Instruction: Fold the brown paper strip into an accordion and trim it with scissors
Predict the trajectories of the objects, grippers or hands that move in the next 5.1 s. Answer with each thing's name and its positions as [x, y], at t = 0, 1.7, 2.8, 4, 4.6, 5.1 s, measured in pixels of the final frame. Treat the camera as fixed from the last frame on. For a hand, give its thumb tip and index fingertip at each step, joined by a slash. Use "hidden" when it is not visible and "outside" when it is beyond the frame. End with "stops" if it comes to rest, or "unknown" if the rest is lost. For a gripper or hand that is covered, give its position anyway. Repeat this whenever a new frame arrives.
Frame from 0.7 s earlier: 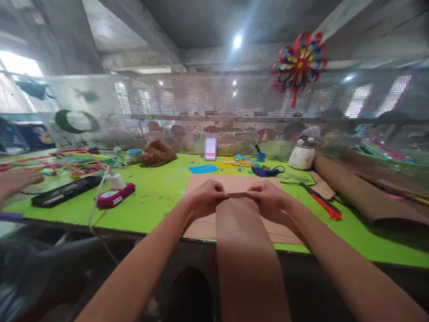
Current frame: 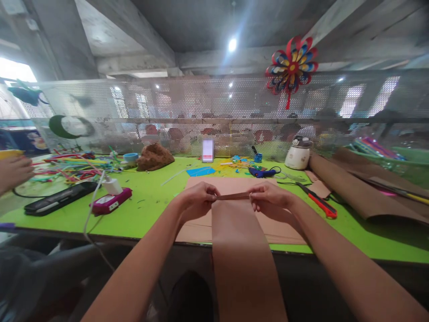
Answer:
brown paper strip: [244, 258] [237, 249] [238, 257] [240, 266] [240, 271] [239, 271]
right hand: [251, 198]/[247, 199] [247, 195]/[249, 197] [238, 207]/[240, 209] [243, 206]/[241, 209] [249, 206]/[249, 209] [252, 210]/[252, 213]

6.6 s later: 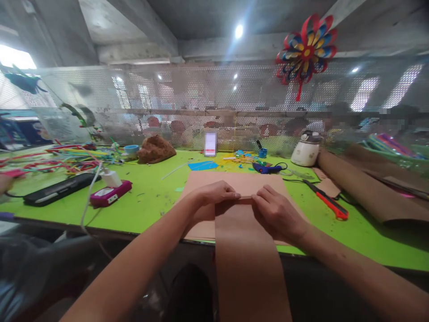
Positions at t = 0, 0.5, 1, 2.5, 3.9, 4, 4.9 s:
brown paper strip: [248, 258] [244, 257] [242, 258] [243, 260] [255, 261] [256, 260] [245, 260]
left hand: [243, 198]/[228, 204] [243, 199]/[231, 205] [244, 197]/[232, 204] [241, 197]/[237, 203] [238, 201]/[231, 207] [240, 202]/[232, 207] [233, 195]/[226, 199]
right hand: [258, 204]/[257, 209] [249, 191]/[256, 204] [247, 198]/[254, 204] [251, 196]/[262, 204] [252, 201]/[262, 207] [250, 203]/[261, 210] [256, 196]/[267, 205]

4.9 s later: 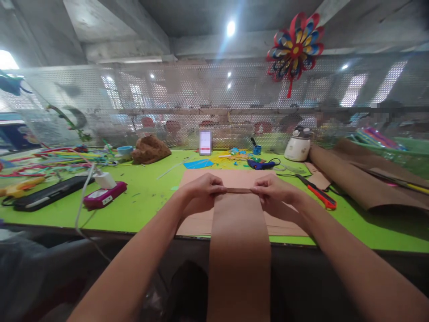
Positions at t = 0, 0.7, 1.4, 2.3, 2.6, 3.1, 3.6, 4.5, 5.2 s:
brown paper strip: [240, 252] [239, 245] [267, 234] [262, 248] [246, 241] [240, 248] [238, 250] [238, 257] [239, 258]
left hand: [227, 192]/[221, 196] [222, 188]/[222, 191] [233, 187]/[236, 190] [225, 200]/[227, 199] [223, 200]/[225, 200] [226, 197]/[227, 198] [228, 198]/[229, 198] [221, 196]/[228, 199] [211, 196]/[214, 199]
right hand: [249, 191]/[260, 199] [254, 179]/[257, 188] [247, 187]/[242, 192] [239, 198]/[239, 201] [239, 198]/[239, 202] [239, 196]/[238, 201] [236, 196]/[235, 200] [246, 197]/[246, 201] [250, 201]/[249, 203]

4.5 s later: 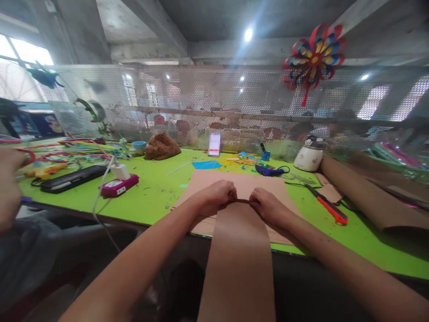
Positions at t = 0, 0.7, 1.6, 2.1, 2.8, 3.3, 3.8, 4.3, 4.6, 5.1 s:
brown paper strip: [240, 259] [241, 261] [244, 244] [244, 245] [247, 247] [248, 248] [248, 253] stops
left hand: [228, 198]/[234, 201] [218, 197]/[221, 200] [246, 195]/[236, 203] [245, 199]/[236, 204] [242, 199]/[237, 204] [243, 202]/[241, 205] [242, 202]/[232, 204] [236, 201]/[228, 204] [230, 199]/[225, 203] [228, 197]/[223, 200]
right hand: [252, 201]/[252, 205] [256, 205]/[255, 208] [258, 203]/[258, 210] [255, 197]/[251, 194] [251, 198]/[260, 205] [247, 202]/[250, 208] [250, 200]/[258, 206] stops

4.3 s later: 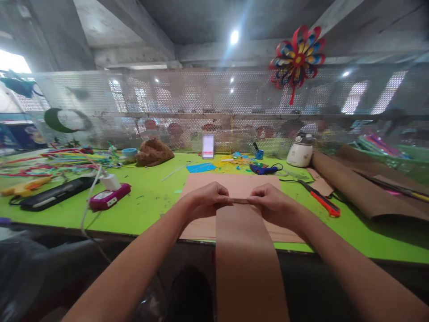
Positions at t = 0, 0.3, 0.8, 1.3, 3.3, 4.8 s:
brown paper strip: [248, 259] [247, 259] [246, 257] [236, 252] [235, 221] [237, 219]
left hand: [233, 203]/[225, 207] [227, 202]/[222, 206] [225, 200]/[219, 204] [227, 194]/[219, 201] [225, 186]/[224, 192] [223, 191]/[225, 194]
right hand: [249, 202]/[256, 207] [248, 201]/[256, 206] [249, 200]/[255, 205] [249, 198]/[255, 202] [276, 148]/[268, 151] unknown

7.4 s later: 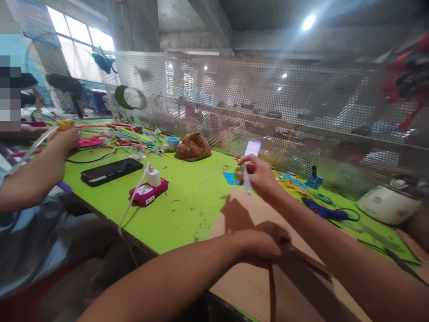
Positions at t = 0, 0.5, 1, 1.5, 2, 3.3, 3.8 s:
brown paper strip: [305, 291] outside [292, 300] [305, 311] [310, 314] [314, 303] [310, 303]
white pen: [247, 179] [354, 274] [417, 318] outside [425, 304] outside outside
small green paper piece: [239, 169] [285, 211] [350, 271] [339, 274] [342, 277] [346, 277] [341, 275]
left hand: [287, 251]/[288, 253] [291, 254]/[289, 258] [279, 230]/[279, 232] [314, 257]/[332, 255] [317, 275]/[336, 276] [330, 288]/[347, 280] [335, 297]/[339, 285]
right hand: [235, 174]/[237, 168] [340, 257]/[336, 253] [371, 278]/[361, 274] [367, 303]/[357, 304] [380, 286]/[357, 270] [411, 289]/[410, 298] [371, 268]/[379, 287]

